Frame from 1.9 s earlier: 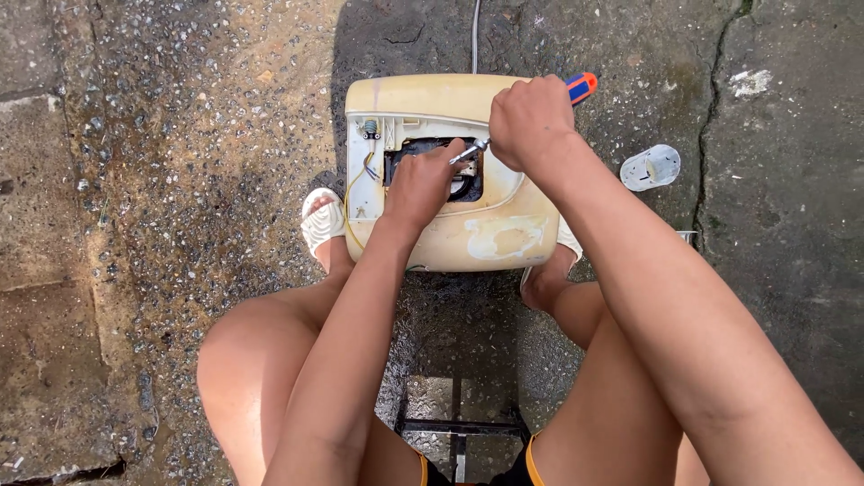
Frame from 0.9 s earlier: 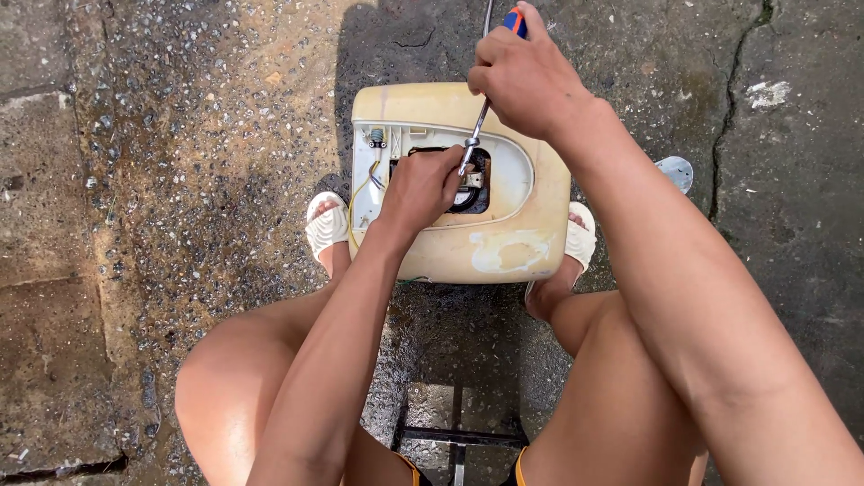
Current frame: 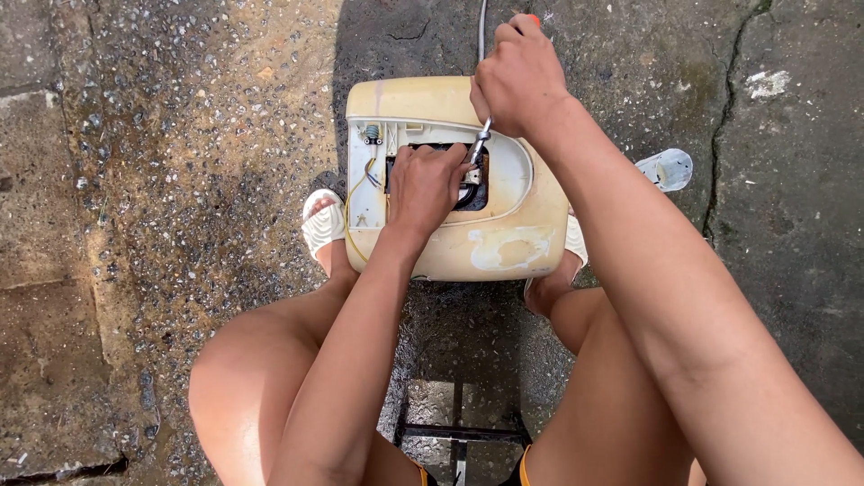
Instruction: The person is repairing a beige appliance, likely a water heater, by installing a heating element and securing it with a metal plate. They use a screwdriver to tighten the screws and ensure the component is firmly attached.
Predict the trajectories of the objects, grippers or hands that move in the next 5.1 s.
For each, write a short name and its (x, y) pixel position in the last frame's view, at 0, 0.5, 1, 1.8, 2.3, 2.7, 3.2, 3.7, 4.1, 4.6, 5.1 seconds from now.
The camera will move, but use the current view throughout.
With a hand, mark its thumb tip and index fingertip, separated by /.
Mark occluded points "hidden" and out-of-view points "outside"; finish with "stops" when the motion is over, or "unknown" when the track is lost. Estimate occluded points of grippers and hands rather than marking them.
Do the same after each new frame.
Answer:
socket wrench with orange and blue handle: (499, 96) (536, 130) (501, 101) (465, 101) (497, 100) (535, 131) (511, 100) (473, 86) (470, 93) (483, 100) (514, 109)
left hand: (465, 164)/(453, 171) (469, 169)/(456, 169) (468, 164)/(461, 149) (464, 161)/(453, 164) (470, 162)/(453, 165) (469, 169)/(458, 164) (475, 151)/(462, 151) (456, 164)/(448, 161) stops
right hand: (477, 89)/(494, 91) (529, 118)/(532, 127) (463, 96)/(493, 95) (426, 97)/(446, 84) (478, 88)/(494, 90) (531, 125)/(535, 122) (515, 109)/(516, 80) (460, 81)/(464, 80) (450, 78)/(461, 84) (443, 98)/(474, 86) (510, 98)/(521, 98)

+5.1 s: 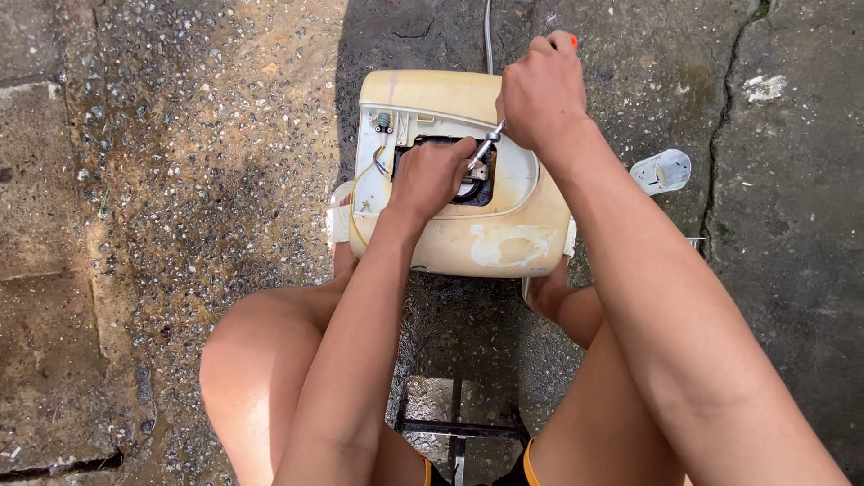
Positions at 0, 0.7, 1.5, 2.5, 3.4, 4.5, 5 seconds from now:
socket wrench with orange and blue handle: (517, 107) (532, 136) (489, 101) (497, 112) (528, 136) (493, 92) (486, 102)
left hand: (459, 161)/(457, 160) (482, 166)/(466, 167) (481, 154)/(449, 176) (483, 161)/(471, 168) (483, 167)/(475, 166) (473, 157)/(464, 156) (468, 165)/(462, 165)
right hand: (513, 95)/(524, 96) (503, 125)/(528, 136) (451, 103)/(481, 86) (455, 106)/(488, 101) (530, 134)/(529, 129) (468, 100)/(472, 79) (460, 110)/(469, 100)

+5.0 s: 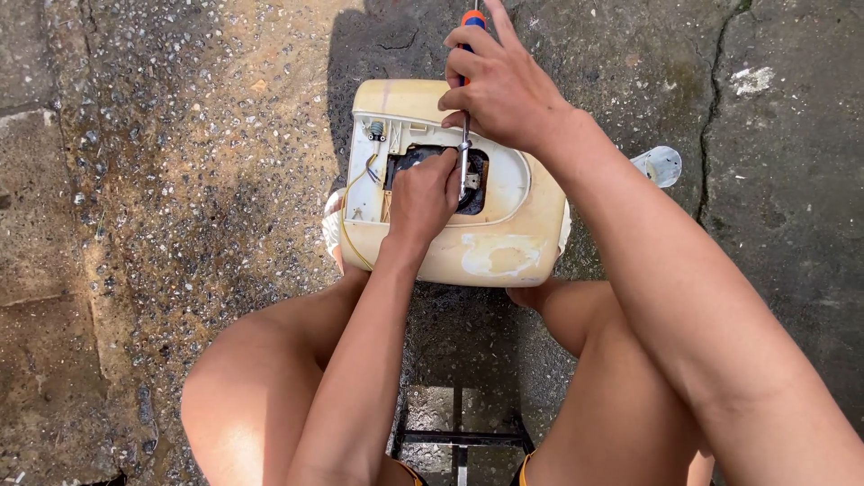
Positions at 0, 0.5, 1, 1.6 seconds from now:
socket wrench with orange and blue handle: (467, 108) (478, 112) (485, 109) (513, 129)
right hand: (442, 117)/(450, 107) (449, 114)/(462, 113) (467, 93)/(487, 101) (508, 116)/(528, 111)

